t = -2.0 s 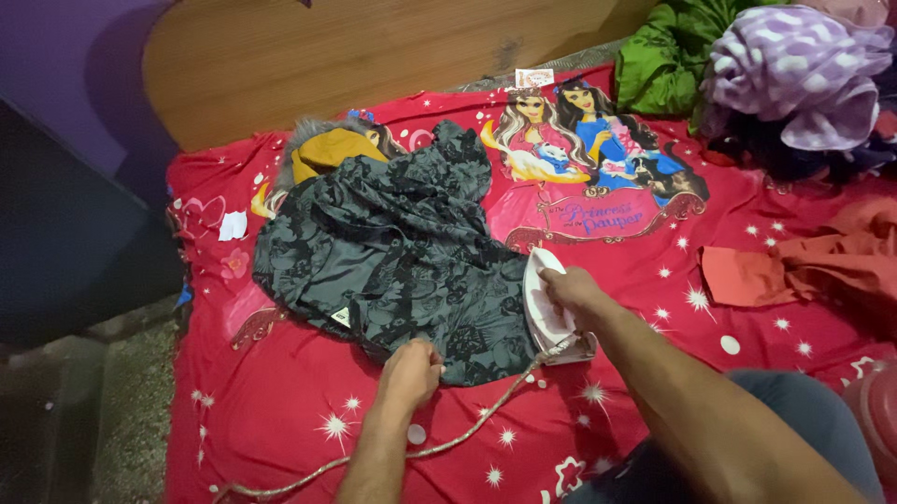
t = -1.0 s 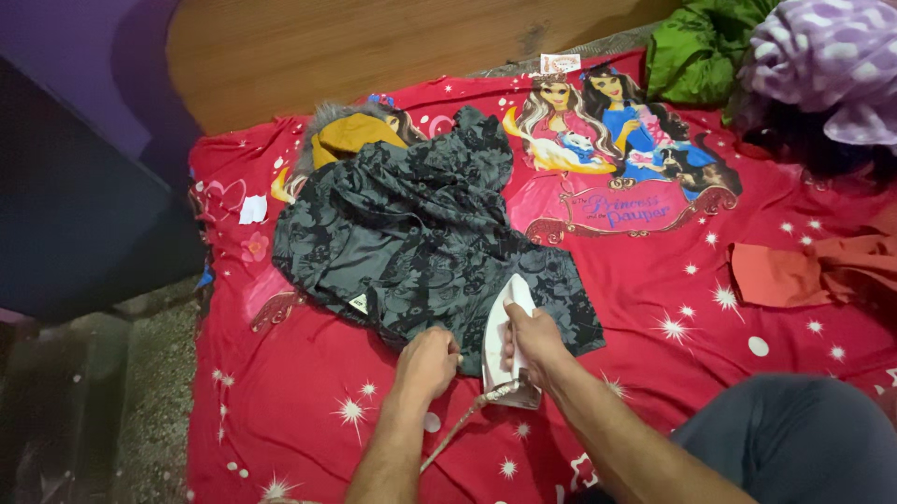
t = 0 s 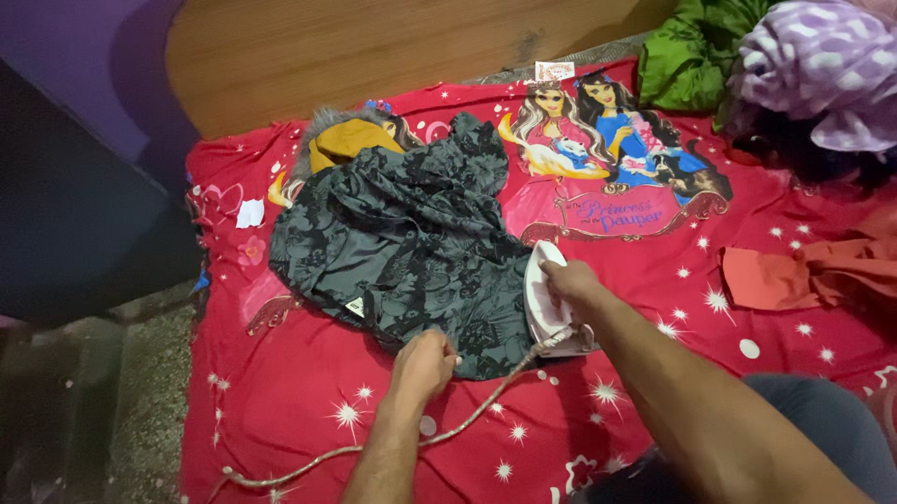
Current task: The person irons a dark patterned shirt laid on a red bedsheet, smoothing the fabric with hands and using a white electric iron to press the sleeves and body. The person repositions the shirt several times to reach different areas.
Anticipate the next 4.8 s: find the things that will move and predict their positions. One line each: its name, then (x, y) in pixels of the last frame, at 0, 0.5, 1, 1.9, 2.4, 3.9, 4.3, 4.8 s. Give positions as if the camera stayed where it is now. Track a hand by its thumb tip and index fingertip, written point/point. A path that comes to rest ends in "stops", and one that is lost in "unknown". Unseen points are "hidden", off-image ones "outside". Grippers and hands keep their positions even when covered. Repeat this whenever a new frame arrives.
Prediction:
white electric iron: (554, 301) (575, 314) (554, 343) (527, 311) (578, 312) (541, 300) (568, 310) (518, 346)
right hand: (542, 263)/(549, 289) (567, 276)/(574, 301) (550, 302)/(554, 331) (523, 269)/(525, 295) (571, 267)/(577, 297) (534, 261)/(538, 291) (563, 264)/(566, 294) (519, 301)/(517, 325)

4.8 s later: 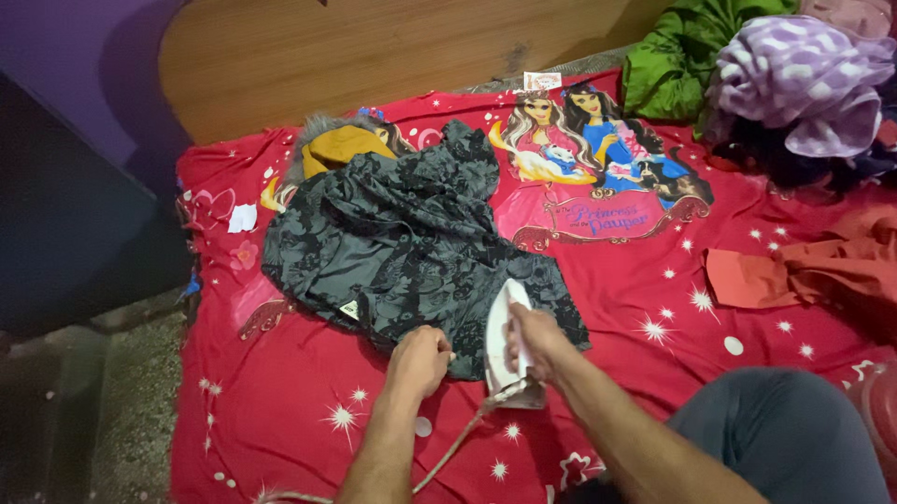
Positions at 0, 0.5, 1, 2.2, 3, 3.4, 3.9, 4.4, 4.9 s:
white electric iron: (512, 346) (514, 316) (544, 286) (498, 340) (562, 303) (552, 330) (500, 350) (550, 301) (561, 335)
right hand: (512, 302)/(510, 326) (513, 274)/(512, 301) (538, 246)/(543, 274) (499, 300)/(500, 318) (556, 266)/(560, 290) (552, 290)/(546, 311) (496, 309)/(500, 330) (543, 261)/(543, 283) (562, 292)/(558, 317)

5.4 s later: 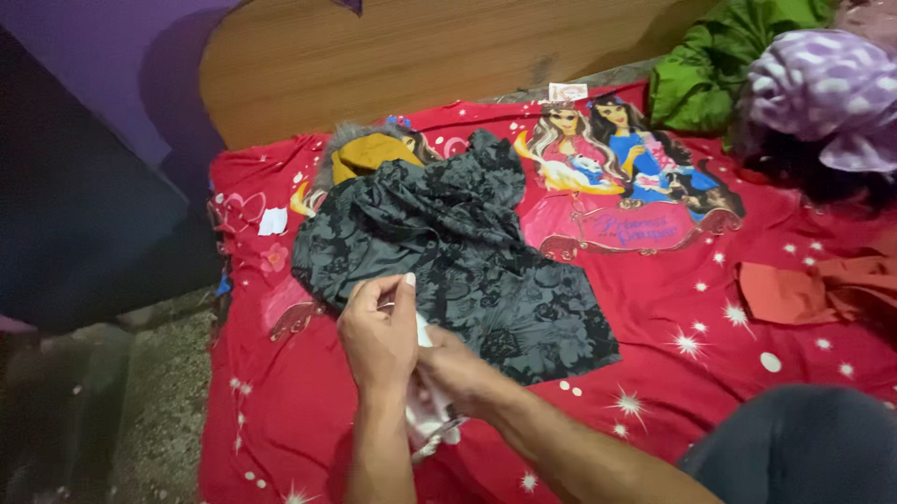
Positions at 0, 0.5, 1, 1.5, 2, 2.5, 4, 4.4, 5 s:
white electric iron: (426, 399) (315, 406) (346, 404) stops
dark floral patterned shirt: (437, 259) (437, 259) (437, 259) (451, 255) (439, 243) (434, 241) (568, 81) (583, 219) (589, 228)
left hand: (406, 279)/(401, 280) (395, 284)/(388, 287) (452, 306)/(446, 310) (517, 358)/(502, 356) (511, 343)/(501, 345) (466, 351)/(449, 320) outside (465, 308)/(472, 321) (491, 338)/(479, 351)
right hand: (394, 347)/(397, 359) (292, 396)/(307, 404) (478, 374)/(474, 375) (593, 351)/(603, 347) (503, 387)/(491, 363) (475, 412)/(474, 379) (686, 39)/(682, 20) (592, 333)/(581, 322) (600, 348)/(588, 344)

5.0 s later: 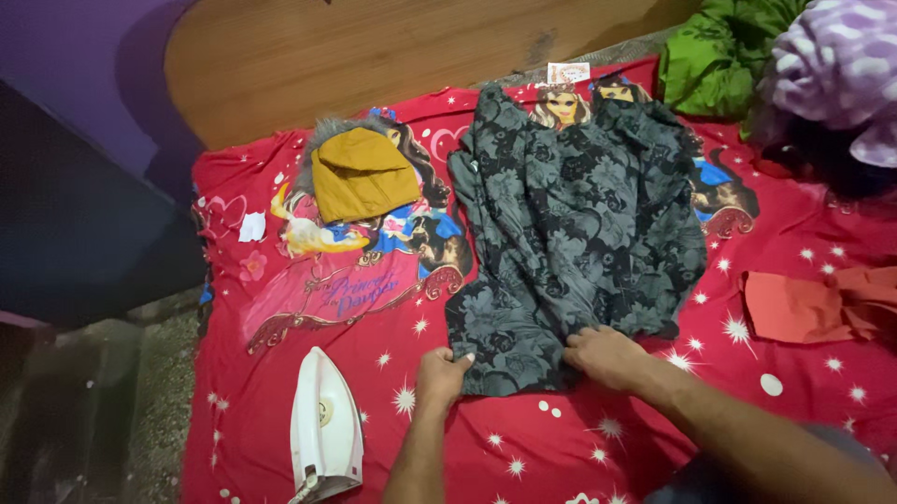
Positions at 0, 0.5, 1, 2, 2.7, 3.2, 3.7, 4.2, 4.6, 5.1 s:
dark floral patterned shirt: (575, 235) (570, 235) (566, 233) (572, 224) (564, 225) (566, 210) (567, 230) (569, 228) (571, 226) (563, 215)
left hand: (472, 355)/(460, 368) (455, 299)/(437, 307) (458, 300)/(448, 295) (455, 290)/(450, 291) (443, 288)/(437, 285) (484, 348)/(459, 335) (457, 390)/(455, 379) (451, 396)/(447, 390) (463, 379)/(456, 367) (494, 342)/(457, 312)
right hand: (587, 366)/(576, 360) (574, 372)/(562, 358) (572, 379)/(558, 365) (505, 302)/(493, 296) (479, 256)/(476, 250) (518, 326)/(523, 308) (582, 364)/(577, 361) (590, 356)/(584, 352) (577, 356)/(563, 348) (478, 297)/(468, 277)

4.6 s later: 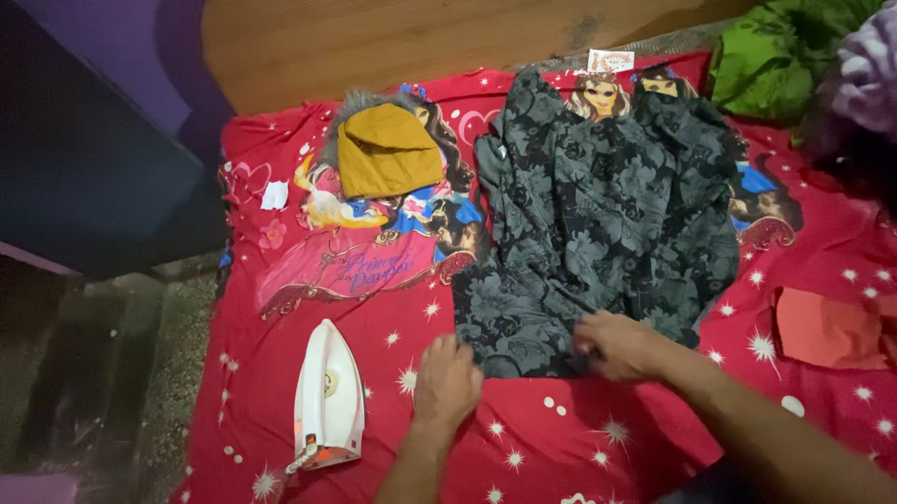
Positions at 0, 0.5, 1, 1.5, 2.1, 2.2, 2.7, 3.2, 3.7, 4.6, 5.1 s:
dark floral patterned shirt: (603, 224) (596, 213) (596, 214) (595, 213) (593, 213) (593, 213) (595, 222) (595, 222) (600, 219) (580, 166) (596, 201)
left hand: (474, 370)/(468, 356) (509, 336)/(473, 302) (475, 276)/(459, 246) (475, 277)/(465, 269) (464, 275)/(444, 265) (469, 285)/(445, 271) (530, 365)/(476, 318) (523, 379)/(487, 323) (494, 371)/(483, 338) (460, 154)/(461, 147) (443, 295)/(447, 280)
right hand: (594, 359)/(580, 349) (496, 288)/(489, 267) (508, 290)/(494, 269) (502, 259)/(483, 244) (494, 253)/(492, 239) (501, 273)/(495, 262) (550, 346)/(544, 302) (534, 358)/(521, 312) (571, 343)/(564, 331) (633, 140)/(621, 128) (611, 289)/(598, 281)

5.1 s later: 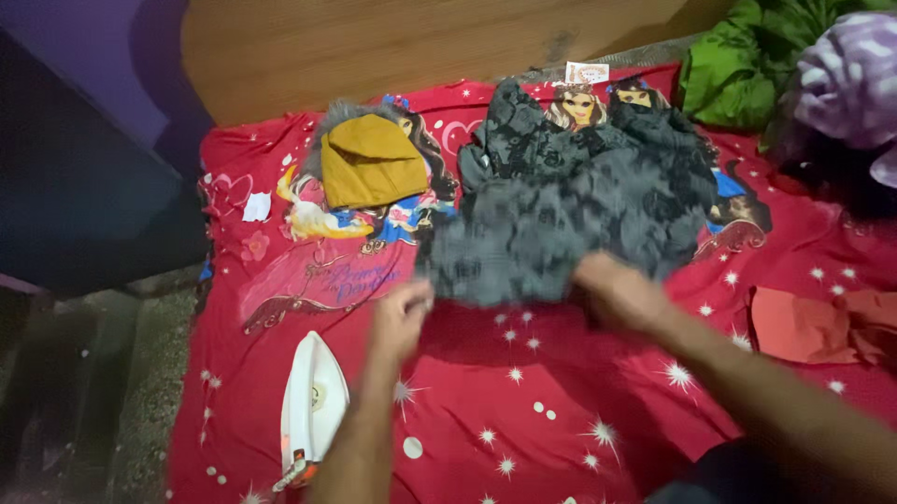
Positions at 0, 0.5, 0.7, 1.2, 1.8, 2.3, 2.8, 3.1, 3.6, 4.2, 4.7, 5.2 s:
white electric iron: (311, 403) (311, 403) (311, 403) (311, 403) (311, 403) (311, 403) (311, 403) (283, 420) (375, 405) (476, 352) (462, 339) (457, 343)
dark floral patterned shirt: (575, 207) (577, 238) stops
left hand: (427, 301)/(430, 285) (441, 381)/(450, 369) (440, 387)/(447, 376) (479, 339)/(470, 306) (480, 323)/(450, 290) (489, 380)/(431, 332) (437, 349)/(403, 319) (339, 327)/(337, 322) (329, 316)/(328, 325) (386, 322)/(377, 332) (400, 323)/(390, 333) (399, 322)/(388, 331)
right hand: (590, 293)/(577, 285) (585, 367)/(578, 361) (587, 371)/(576, 363) (505, 327)/(493, 308) (484, 323)/(483, 288) (513, 379)/(526, 325) (438, 382)/(436, 366) (301, 394)/(299, 372) (342, 365)/(348, 363) (463, 319)/(483, 328) (447, 307)/(471, 310) (442, 307)/(468, 312)

